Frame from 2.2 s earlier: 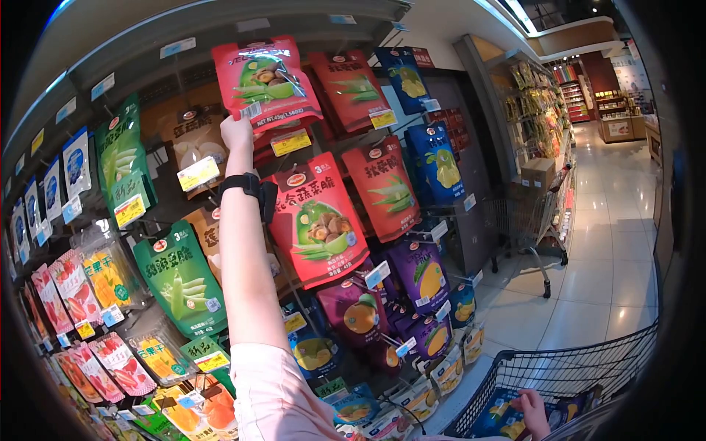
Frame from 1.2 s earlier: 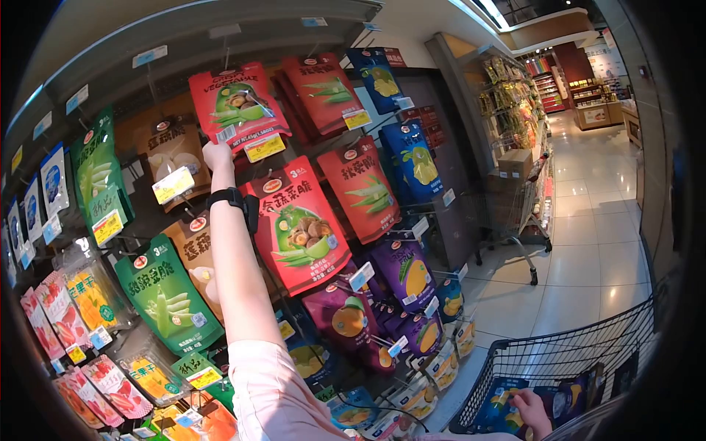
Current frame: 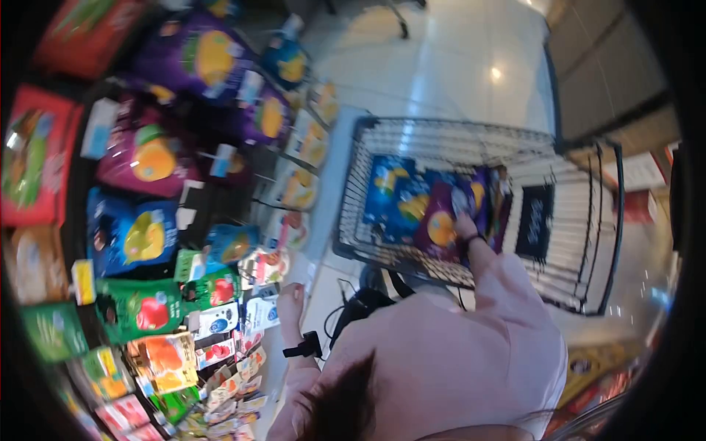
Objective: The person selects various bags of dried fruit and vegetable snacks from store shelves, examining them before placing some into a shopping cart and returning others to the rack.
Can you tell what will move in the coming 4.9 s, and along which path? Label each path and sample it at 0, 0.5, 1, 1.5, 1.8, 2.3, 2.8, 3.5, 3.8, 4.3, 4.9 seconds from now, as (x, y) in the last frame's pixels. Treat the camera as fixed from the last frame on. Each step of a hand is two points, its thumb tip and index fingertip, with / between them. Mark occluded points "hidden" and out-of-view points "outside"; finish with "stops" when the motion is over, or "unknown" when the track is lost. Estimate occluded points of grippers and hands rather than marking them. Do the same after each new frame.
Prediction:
purple dried mango bag: (470, 195) (475, 192) (453, 200) (297, 246) (274, 224) (301, 177) (288, 122) (291, 121) (291, 124) (292, 121) (284, 119)
left hand: (301, 288)/(299, 287) (322, 274)/(321, 272) (317, 247)/(317, 243) (265, 248)/(281, 233) (256, 244)/(267, 233) (273, 179)/(282, 176) (269, 126)/(273, 130) (273, 127)/(280, 130) (273, 132)/(280, 135) (275, 129)/(281, 131) (263, 124)/(269, 129)
right hand: (453, 225)/(456, 220) (470, 214)/(470, 215) (483, 208)/(476, 202) (365, 291)/(366, 290) (356, 277)/(354, 278) (363, 272)/(358, 257) (389, 230)/(386, 218) (400, 215)/(397, 203) (401, 218)/(399, 207) stops

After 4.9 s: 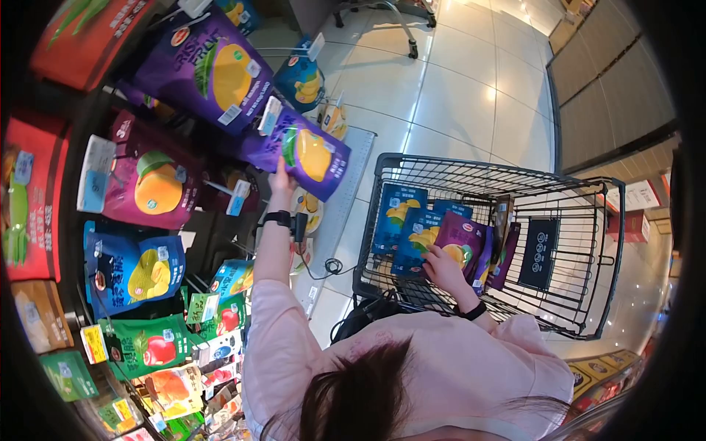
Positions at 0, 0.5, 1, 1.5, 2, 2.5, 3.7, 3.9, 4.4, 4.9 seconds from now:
purple dried mango bag: (302, 151) (280, 148) (278, 139) (289, 158) stops
magenta dried peach bag: (458, 246) (458, 246) (458, 246) (452, 243) (450, 241) (446, 238) (395, 249) (333, 230) (277, 244) (259, 235)
magenta dried peach bag: hidden hidden hidden hidden hidden hidden (467, 251) (442, 246) (415, 252) (413, 263)
left hand: (280, 156)/(285, 160) (262, 150)/(261, 161) (261, 161)/(256, 168) (336, 222)/(330, 205) (330, 250)/(325, 241) (331, 261)/(324, 249) (336, 248)/(342, 239) (282, 254)/(285, 243) (249, 244)/(254, 241) (236, 240)/(241, 235)
right hand: (426, 267)/(426, 257) (461, 265)/(461, 258) (468, 229)/(471, 210) (463, 234)/(471, 215) (459, 228)/(462, 219) (455, 230)/(457, 226) (488, 240)/(483, 246) (453, 249)/(459, 254) (425, 250)/(432, 253) (425, 262)/(432, 265)

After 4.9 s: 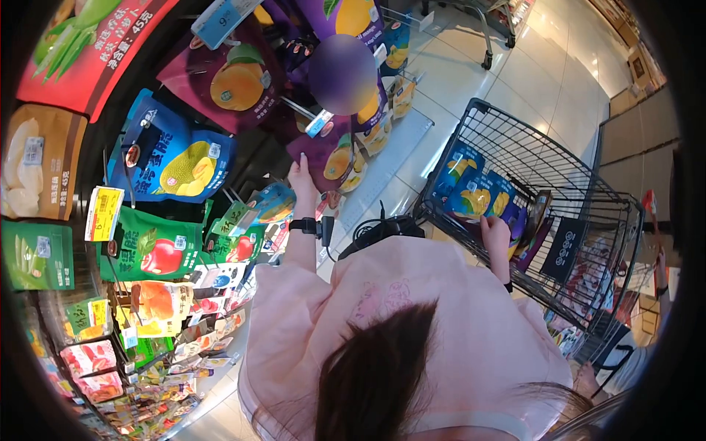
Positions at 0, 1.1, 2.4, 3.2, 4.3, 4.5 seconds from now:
magenta dried peach bag: (328, 158) (333, 157) (327, 155) (326, 157) (309, 126) (309, 126)
magenta dried peach bag: (472, 218) (472, 222) (475, 222) (478, 223) (476, 219) (515, 188)
left hand: (304, 156)/(309, 152) (304, 156)/(311, 153) (302, 154)/(306, 150) (301, 156)/(306, 152) (341, 160)/(343, 157) (374, 165)/(378, 165)
right hand: (484, 218)/(487, 224) (473, 225)/(474, 228) (472, 225)/(474, 229) (472, 224)/(474, 228) (499, 214)/(499, 220) (531, 203)/(530, 202)

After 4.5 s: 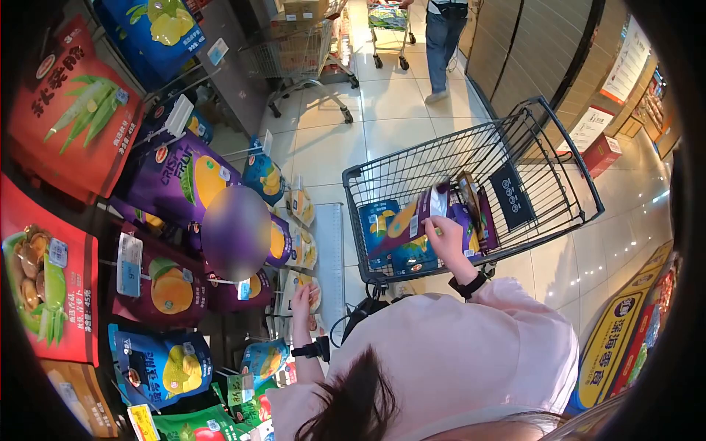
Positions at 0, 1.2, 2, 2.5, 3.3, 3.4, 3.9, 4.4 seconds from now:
magenta dried peach bag: (408, 224) (314, 250) (289, 304) (276, 297) (266, 296) (267, 294) (250, 292) (248, 285)
left hand: (305, 287)/(309, 284) (267, 288)/(269, 279) (249, 315)/(252, 310) (242, 304)/(244, 300) (241, 308)/(241, 306) (236, 306)/(237, 304) (212, 302)/(211, 305) (247, 313)/(224, 325)
right hand: (429, 222)/(429, 222) (408, 283)/(401, 277) (408, 293)/(403, 285) (406, 294)/(402, 286) (405, 294)/(402, 286) (404, 295)/(403, 287) (417, 293)/(415, 286) (428, 228)/(426, 215)

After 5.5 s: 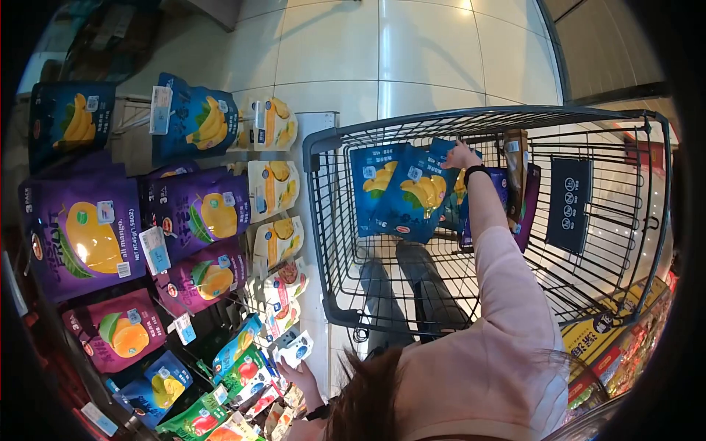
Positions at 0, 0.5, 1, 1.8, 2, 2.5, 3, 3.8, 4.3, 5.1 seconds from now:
blue dried banana bag: (417, 193) (406, 227) (404, 254) outside outside (291, 390) (279, 382) (217, 369) (214, 319) (95, 303)
blue dried banana bag: (450, 185) (446, 214) (436, 245) (375, 368) (412, 398) (369, 373) (358, 363) (212, 315) (227, 288) (171, 273)
black wire shopping cart: (480, 209) (480, 209) (480, 209) (480, 209) (480, 209) (480, 209) (480, 209) (480, 209) (480, 209) (399, 3)
left hand: (302, 361)/(280, 356) (303, 356)/(288, 350) (282, 356)/(274, 351) (254, 388)/(246, 377) (266, 392)/(245, 374) (262, 374)/(268, 354) (273, 399)/(277, 384) (214, 432)/(223, 429) (223, 416)/(239, 418) (166, 344)/(172, 348)
right hand: (444, 168)/(449, 161) (435, 215)/(433, 202) (438, 253)/(437, 248) (422, 436)/outside outside (388, 417)/(384, 412) (382, 349)/(378, 318) (292, 298)/(283, 269) (290, 210)/(267, 177) (343, 25)/(337, 16)

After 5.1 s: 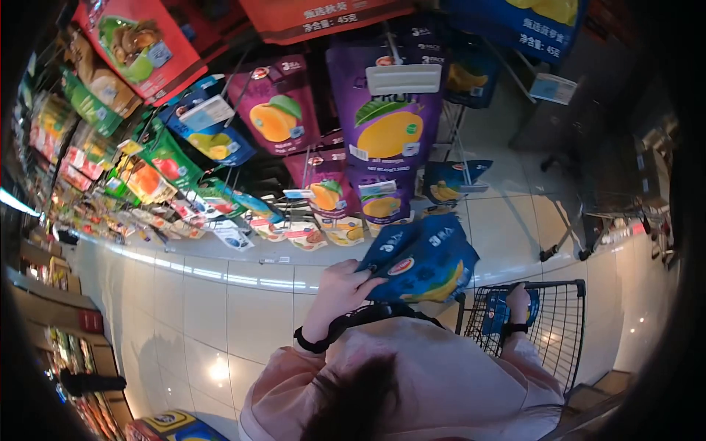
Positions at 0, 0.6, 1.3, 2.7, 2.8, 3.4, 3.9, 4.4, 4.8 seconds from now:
blue dried banana bag: (428, 270) (431, 247) (501, 160) (479, 85) (479, 85) (479, 85) (479, 85) hidden hidden
blue dried banana bag: (392, 243) (401, 231) (380, 246) (392, 240) (399, 244) (491, 190) (504, 156) (480, 106) (473, 102)
black wire shopping cart: (524, 325) (593, 280) stops
left hand: (381, 281)/(370, 275) (381, 265)/(370, 258) (356, 268)/(351, 266) (363, 276)/(358, 272) (374, 277)/(369, 271) (357, 261)/(357, 256) (346, 268)/(343, 267) (338, 268)/(337, 262) (332, 268)/(330, 264)
right hand: (513, 293)/(519, 288) (452, 240)/(451, 235) (553, 146)/(546, 145) (429, 227)/(417, 197) (421, 245)/(414, 215) (534, 172)/(532, 179) (548, 153)/(546, 162) (522, 96)/(520, 98) (508, 102)/(513, 99)

